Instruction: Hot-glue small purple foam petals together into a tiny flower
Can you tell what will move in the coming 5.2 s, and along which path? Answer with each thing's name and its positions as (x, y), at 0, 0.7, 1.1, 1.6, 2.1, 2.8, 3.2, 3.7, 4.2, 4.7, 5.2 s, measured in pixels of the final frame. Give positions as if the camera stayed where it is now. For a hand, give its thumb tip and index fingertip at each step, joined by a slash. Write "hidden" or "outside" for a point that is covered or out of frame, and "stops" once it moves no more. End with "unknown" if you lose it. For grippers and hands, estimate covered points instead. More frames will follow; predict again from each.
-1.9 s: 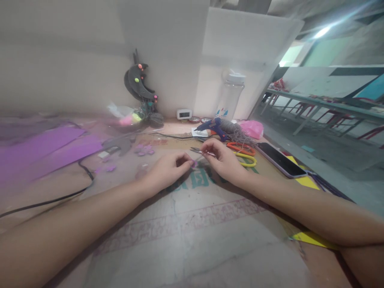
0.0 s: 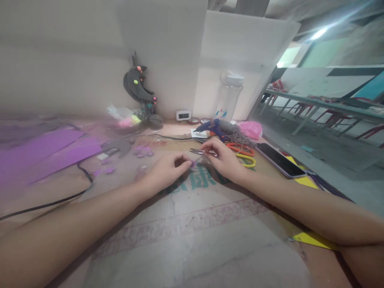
right hand: (207, 154)/(202, 152) (213, 159)/(205, 158) (213, 157)/(207, 159) (204, 157)/(201, 154) (197, 162)/(196, 163) (200, 159)/(199, 164) (199, 160)/(197, 163) (199, 159)/(199, 162) (199, 157)/(200, 161) (200, 156)/(201, 160) (198, 160)/(199, 163)

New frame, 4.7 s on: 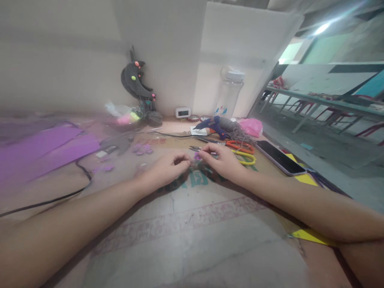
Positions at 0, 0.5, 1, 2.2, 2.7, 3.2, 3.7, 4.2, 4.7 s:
small purple foam flower with grey yarn: (197, 157) (195, 160) (195, 159) (188, 149) stops
blue hot glue gun: (211, 124) (211, 124) (211, 124) (224, 145) (222, 153) (219, 153) stops
left hand: (190, 162)/(189, 170) (194, 162)/(193, 167) (192, 161)/(190, 166) (186, 152)/(185, 157) stops
right hand: (200, 153)/(201, 158) (198, 158)/(199, 161) (222, 132)/(223, 128) (216, 155)/(218, 157) (214, 159)/(220, 160) stops

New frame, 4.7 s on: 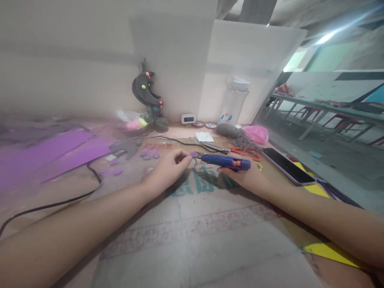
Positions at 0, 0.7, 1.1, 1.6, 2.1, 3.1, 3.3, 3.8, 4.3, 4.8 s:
small purple foam flower with grey yarn: (194, 154) (194, 154) (194, 155) (194, 155) (195, 157) (195, 154) (194, 154) (195, 156) (198, 160) (199, 164)
blue hot glue gun: (224, 161) (225, 160) (224, 159) (231, 142) (221, 130) (217, 132) stops
left hand: (192, 157)/(190, 162) (192, 157)/(189, 163) (191, 157)/(190, 163) (192, 156)/(189, 164) (193, 159)/(191, 165) (192, 157)/(190, 162) (192, 157)/(191, 161) (192, 157)/(190, 162) (195, 163)/(193, 168) (196, 167)/(195, 173)
right hand: (219, 167)/(225, 166) (220, 167)/(225, 166) (219, 166)/(223, 163) (227, 148)/(225, 158) (221, 135)/(222, 133) (199, 163)/(198, 152) (198, 168)/(195, 153) (204, 158)/(206, 159) (202, 158)/(204, 161) (201, 162)/(200, 165)

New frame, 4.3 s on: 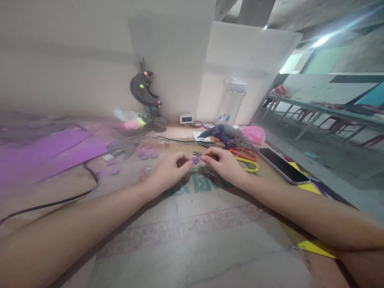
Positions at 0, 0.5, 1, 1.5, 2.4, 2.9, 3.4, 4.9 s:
right hand: (200, 157)/(202, 161) (199, 162)/(198, 164) (199, 160)/(200, 165) (205, 154)/(199, 163) (210, 151)/(206, 152) (203, 159)/(199, 161) (200, 160)/(196, 164) (200, 159)/(198, 165)

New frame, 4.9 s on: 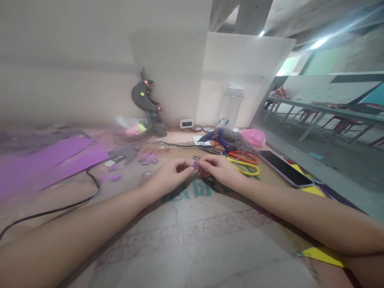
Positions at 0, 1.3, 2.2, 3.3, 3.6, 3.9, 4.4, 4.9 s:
small thread snips: (197, 158) (197, 158) (197, 158) (207, 160) (204, 158) (209, 151) (216, 143) (222, 135)
right hand: (199, 163)/(198, 169) (196, 169)/(197, 173) (196, 168)/(197, 173) (210, 159)/(208, 155) (208, 159)/(203, 158) (215, 152)/(210, 150) (219, 140)/(215, 142) (221, 139)/(220, 137)

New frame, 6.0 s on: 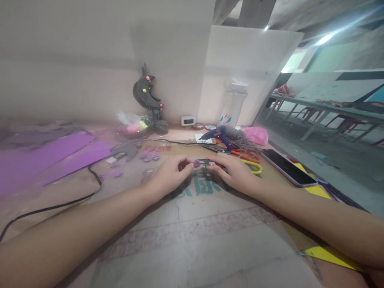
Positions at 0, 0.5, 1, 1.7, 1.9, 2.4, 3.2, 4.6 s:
small purple foam flower with grey yarn: (197, 163) (195, 160) (197, 165) (198, 165) (198, 165) (199, 166) (199, 166) (202, 171)
small thread snips: (208, 163) (208, 163) (209, 163) (208, 164) (208, 165) (208, 164) (212, 150) (203, 159)
left hand: (193, 165)/(192, 172) (192, 162)/(191, 168) (194, 167)/(192, 173) (194, 168)/(193, 173) (195, 168)/(194, 174) (195, 168)/(194, 174) (195, 167)/(194, 173) (200, 176)/(204, 170)
right hand: (210, 166)/(205, 160) (211, 166)/(206, 160) (210, 167)/(206, 160) (210, 169)/(205, 161) (210, 169)/(205, 161) (210, 168)/(204, 162) (216, 157)/(209, 146) (206, 170)/(205, 174)

